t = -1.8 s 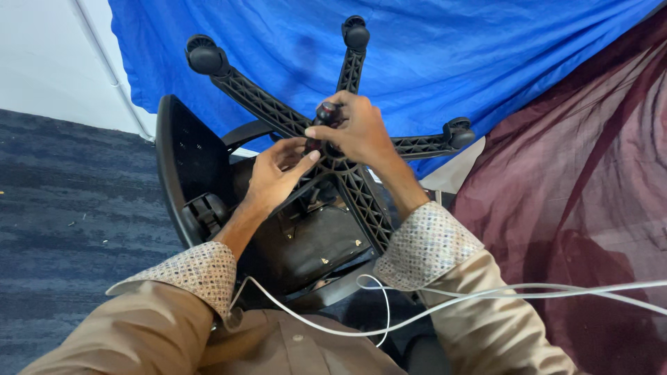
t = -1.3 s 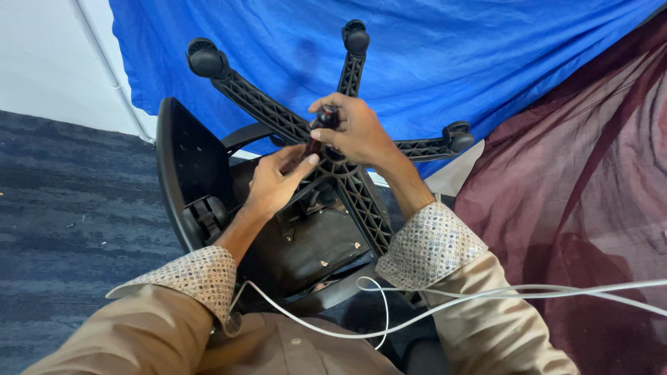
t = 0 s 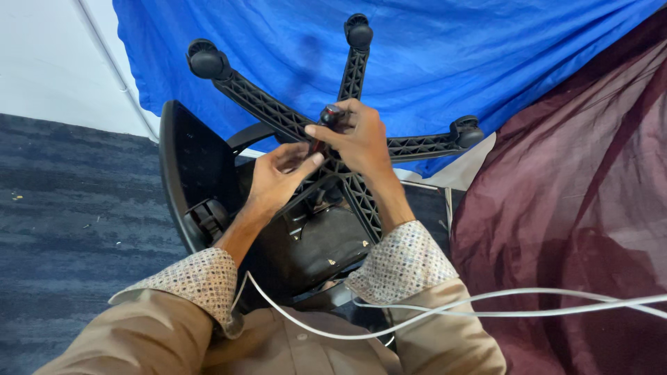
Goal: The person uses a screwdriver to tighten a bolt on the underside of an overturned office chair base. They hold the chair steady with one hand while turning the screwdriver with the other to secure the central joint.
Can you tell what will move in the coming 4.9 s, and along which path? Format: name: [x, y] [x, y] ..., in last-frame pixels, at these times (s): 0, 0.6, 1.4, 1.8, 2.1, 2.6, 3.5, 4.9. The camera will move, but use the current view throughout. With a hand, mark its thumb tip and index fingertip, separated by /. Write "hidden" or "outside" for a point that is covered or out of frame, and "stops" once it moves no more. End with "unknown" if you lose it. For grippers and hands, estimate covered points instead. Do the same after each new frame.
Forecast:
red and black screwdriver: [319, 142] [316, 139] [318, 138] [315, 135] [312, 135] [325, 123] [319, 117] [325, 110]
black office chair: [304, 192] [304, 192] [304, 192] [304, 192] [304, 192] [307, 185] [303, 181] [321, 181]
left hand: [314, 162]/[305, 151] [314, 162]/[308, 151] [308, 157]/[310, 152] [308, 156]/[309, 151] [309, 153]/[313, 151] [310, 187]/[287, 160] [285, 159]/[274, 125] [273, 189]/[251, 198]
right hand: [308, 125]/[324, 113] [305, 130]/[327, 118] [314, 123]/[320, 94] [308, 119]/[335, 102] [314, 123]/[320, 97] [317, 122]/[330, 100] [315, 122]/[322, 104] [326, 112]/[326, 97]

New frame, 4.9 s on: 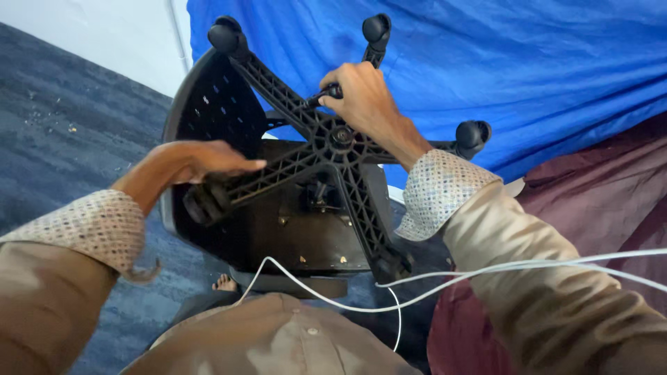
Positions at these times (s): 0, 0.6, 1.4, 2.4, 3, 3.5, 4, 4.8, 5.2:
red and black screwdriver: [321, 97] [279, 112] [298, 122] [297, 120] [295, 120] [300, 123] [304, 122] [300, 123] [298, 116]
black office chair: [307, 167] [272, 173] stops
left hand: [261, 166]/[241, 171] [278, 111]/[287, 114] [291, 121]/[301, 120] [287, 113]/[296, 116] [286, 111]/[294, 117] [292, 112]/[299, 117] [298, 111]/[305, 113] [298, 111]/[304, 119] [292, 112]/[300, 118]
right hand: [321, 99]/[325, 84] [280, 117]/[281, 102] [291, 122]/[302, 120] [286, 114]/[314, 116] [285, 115]/[310, 114] [285, 109]/[305, 135] [289, 111]/[312, 131] [292, 115]/[318, 131] [292, 118]/[315, 130]

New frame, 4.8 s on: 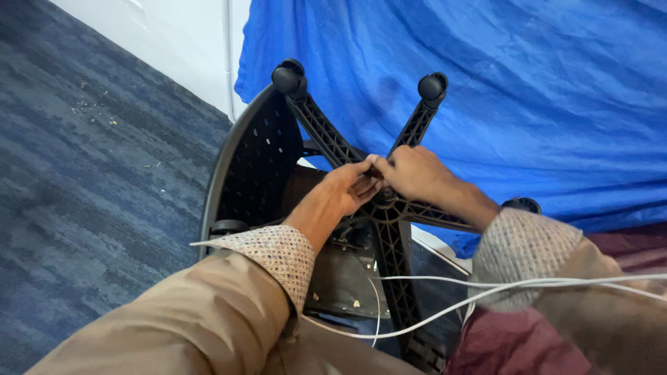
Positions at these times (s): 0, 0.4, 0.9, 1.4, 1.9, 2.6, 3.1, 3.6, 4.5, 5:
left hand: [370, 156]/[374, 165] [370, 159]/[374, 165] [366, 158]/[367, 165] [365, 159]/[358, 169] [367, 160]/[371, 167] [373, 164]/[369, 170] [372, 163]/[375, 168] [368, 157]/[371, 163] [367, 158]/[367, 168] [370, 155]/[362, 170]
right hand: [377, 165]/[395, 183] [376, 167]/[391, 181] [382, 181]/[396, 168] [375, 186]/[390, 168] [376, 163]/[392, 186] [376, 176]/[391, 177] [378, 164]/[384, 192] [380, 155]/[388, 179] [384, 184]/[392, 166] [380, 178]/[394, 164]

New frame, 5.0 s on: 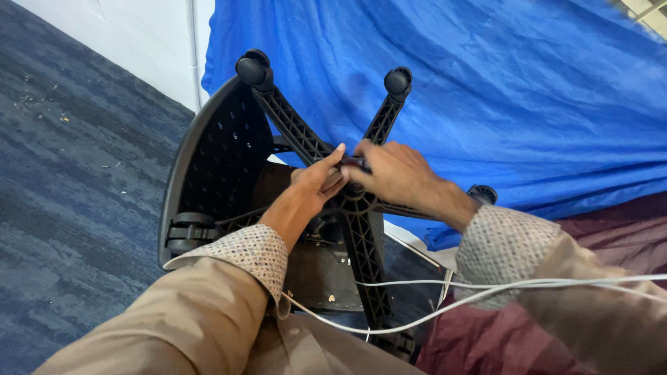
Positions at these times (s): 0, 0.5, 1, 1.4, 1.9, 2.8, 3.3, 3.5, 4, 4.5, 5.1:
left hand: [342, 150]/[334, 164] [341, 154]/[344, 161] [339, 160]/[345, 161] [337, 155]/[343, 160] [340, 160]/[341, 168] [336, 151]/[341, 156] [340, 153]/[350, 157] [339, 154]/[344, 160] [341, 155]/[348, 158] [336, 155]/[345, 159] [336, 155]/[343, 161]
right hand: [350, 173]/[364, 159] [356, 146]/[364, 181] [359, 154]/[353, 180] [351, 169]/[358, 168] [356, 187]/[367, 170] [357, 147]/[350, 171] [354, 154]/[365, 178] [360, 144]/[368, 179] [357, 144]/[367, 174] [350, 158]/[361, 163] [348, 159]/[356, 179]

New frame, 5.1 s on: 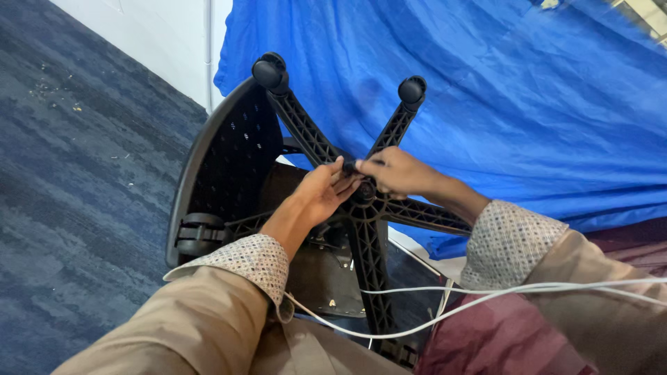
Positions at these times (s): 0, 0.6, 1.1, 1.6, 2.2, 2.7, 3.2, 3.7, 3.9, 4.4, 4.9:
red and black screwdriver: [352, 167] [353, 167] [360, 170] [359, 170] [353, 168] [360, 168] [359, 168] [364, 174] [356, 174] [373, 156] [356, 165]
left hand: [342, 159]/[348, 165] [345, 157]/[352, 163] [350, 158]/[351, 168] [350, 161]/[347, 173] [343, 154]/[335, 171] [348, 159]/[342, 169] [350, 158]/[350, 169] [350, 161]/[348, 168] [350, 156]/[342, 170] [328, 167]/[291, 159] [336, 172]/[325, 160]
right hand: [354, 163]/[361, 184] [355, 167]/[362, 178] [364, 185]/[371, 172] [363, 192]/[373, 171] [362, 187]/[365, 168] [357, 173]/[370, 163] [363, 155]/[366, 186] [363, 172]/[361, 185] [359, 194]/[361, 166] [387, 167]/[386, 163] [366, 173]/[373, 168]

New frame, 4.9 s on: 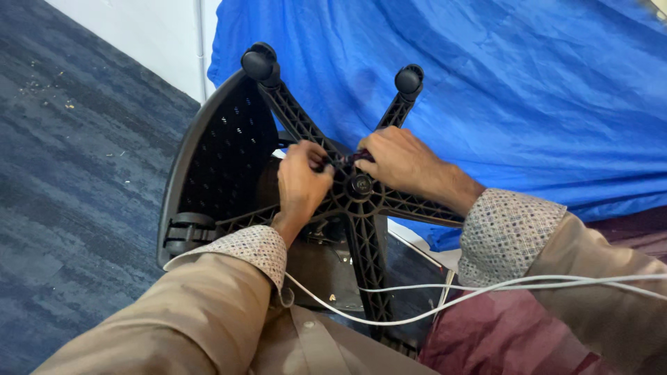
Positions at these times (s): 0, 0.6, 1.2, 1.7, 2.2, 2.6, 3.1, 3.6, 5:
red and black screwdriver: [352, 158] [347, 166] [353, 164] [355, 163] [356, 164] [358, 163] [347, 159] [351, 162] [363, 167]
left hand: [332, 165]/[321, 153] [340, 164]/[343, 176] [343, 158]/[342, 167] [346, 160]/[345, 167] [348, 151]/[351, 159] [345, 154]/[352, 157] [337, 149]/[347, 157] [340, 146]/[345, 160] [352, 159]/[353, 162]
right hand: [362, 166]/[370, 161] [366, 177]/[365, 160] [355, 170]/[371, 168] [358, 166]/[373, 167] [357, 152]/[377, 188] [360, 153]/[365, 182] [354, 151]/[375, 176] [354, 171]/[361, 160] [367, 154]/[378, 183]

